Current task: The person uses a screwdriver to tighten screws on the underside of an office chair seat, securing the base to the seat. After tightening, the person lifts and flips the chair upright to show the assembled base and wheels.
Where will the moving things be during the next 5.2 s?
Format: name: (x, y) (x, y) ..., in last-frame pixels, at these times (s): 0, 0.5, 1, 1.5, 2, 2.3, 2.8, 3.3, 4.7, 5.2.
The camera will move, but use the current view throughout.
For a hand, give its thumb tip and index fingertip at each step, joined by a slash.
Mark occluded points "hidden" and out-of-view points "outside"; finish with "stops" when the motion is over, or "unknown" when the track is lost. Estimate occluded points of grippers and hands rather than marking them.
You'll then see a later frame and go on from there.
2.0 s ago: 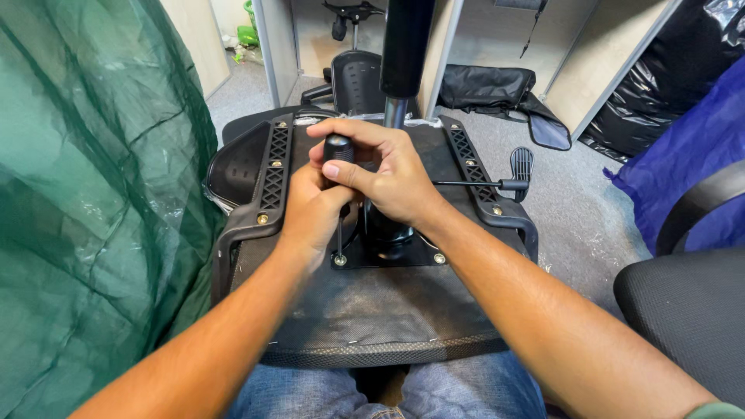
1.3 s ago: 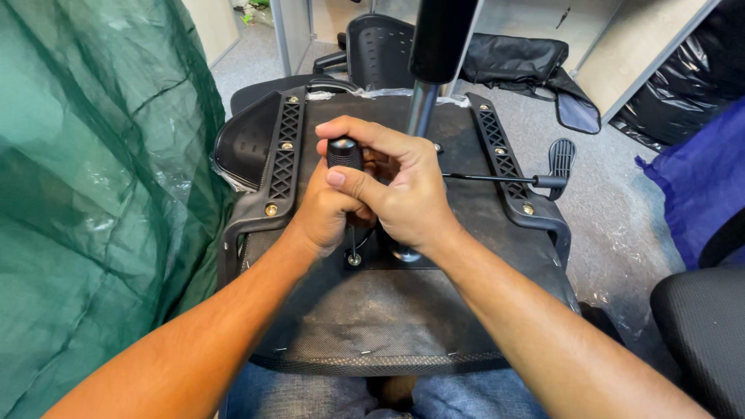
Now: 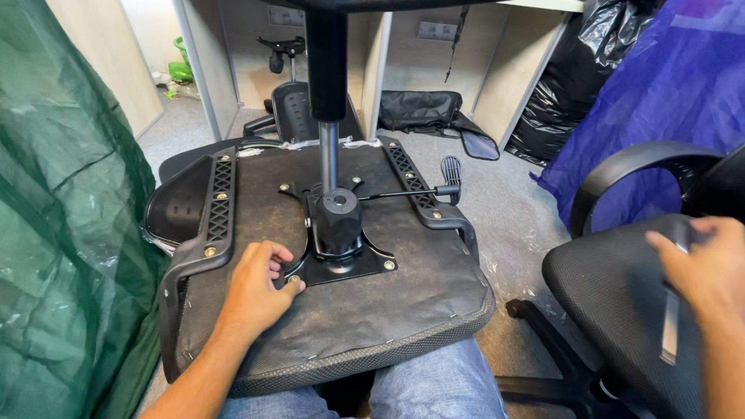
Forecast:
left hand: (300, 285)/(286, 260) (263, 292)/(249, 269) (181, 296)/(144, 299) (226, 292)/(163, 279) (225, 273)/(165, 279) (221, 272)/(167, 277) (158, 286)/(155, 299) (166, 304)/(165, 302) (178, 317)/(162, 284) (207, 321)/(227, 292)

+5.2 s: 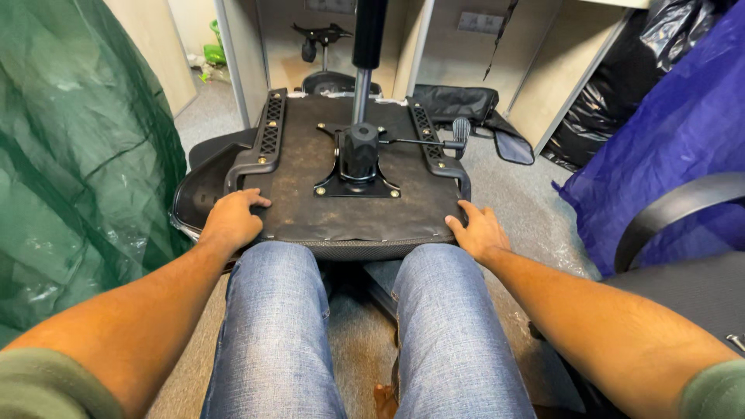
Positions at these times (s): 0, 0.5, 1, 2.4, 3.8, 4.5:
black office chair with wheeled base: (360, 155) (367, 150) (365, 158) (361, 137) (323, 152) (321, 147)
left hand: (252, 220)/(268, 203) (257, 8)/(262, 6) outside (342, 48)/outside (261, 135)/(247, 159) (330, 92)/(326, 80)
right hand: (448, 220)/(462, 202) (477, 18)/outside outside (480, 62)/(499, 16) (400, 253)/(404, 221) (478, 98)/(487, 84)

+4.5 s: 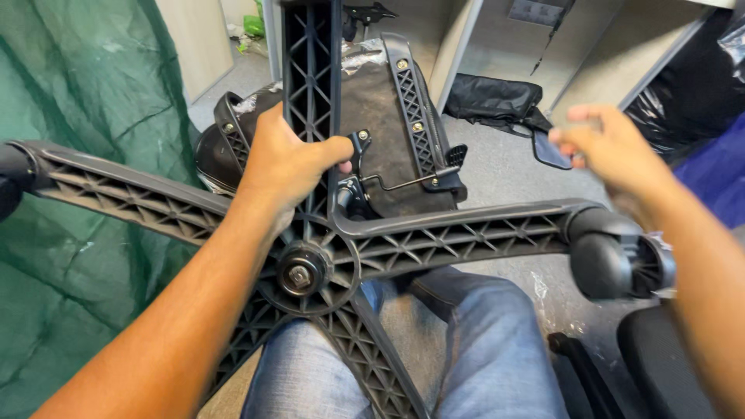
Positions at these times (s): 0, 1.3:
black office chair with wheeled base: (335, 198) (352, 205)
left hand: (350, 144)/(346, 124) (334, 175)/(323, 158)
right hand: (559, 137)/(573, 116) (402, 15)/(399, 42)

